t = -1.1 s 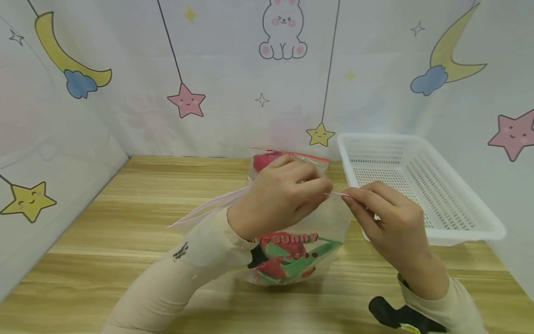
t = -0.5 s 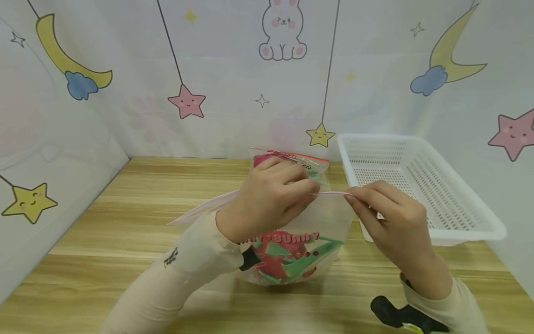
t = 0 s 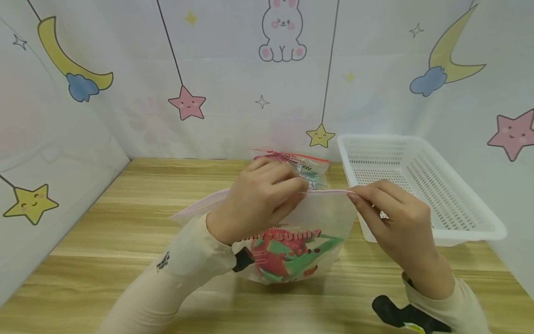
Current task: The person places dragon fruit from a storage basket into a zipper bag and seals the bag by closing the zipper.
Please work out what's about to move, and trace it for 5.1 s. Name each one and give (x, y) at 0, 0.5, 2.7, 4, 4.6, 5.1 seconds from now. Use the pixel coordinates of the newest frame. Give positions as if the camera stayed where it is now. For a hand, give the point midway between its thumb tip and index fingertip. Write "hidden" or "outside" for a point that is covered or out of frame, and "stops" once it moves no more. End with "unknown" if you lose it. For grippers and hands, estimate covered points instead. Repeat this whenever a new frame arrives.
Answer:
left hand: (300, 191) (291, 190) (255, 195) (231, 198) (221, 195) (215, 193)
right hand: (344, 196) (347, 194) (353, 193) (355, 191) (360, 187) (366, 183)

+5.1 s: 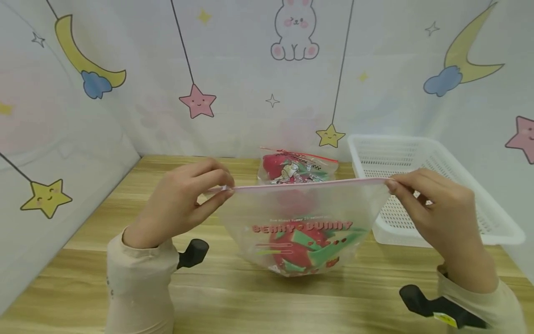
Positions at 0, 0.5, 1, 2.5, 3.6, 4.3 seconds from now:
Berry Bunny zipper bag with dragon fruit: (303, 228) (306, 227) (308, 229) (303, 208) (302, 206) hidden
left hand: (228, 191) (222, 189) (224, 184) (235, 148) (249, 148) unknown
right hand: (382, 183) (387, 183) (392, 181) (366, 155) (352, 154) unknown

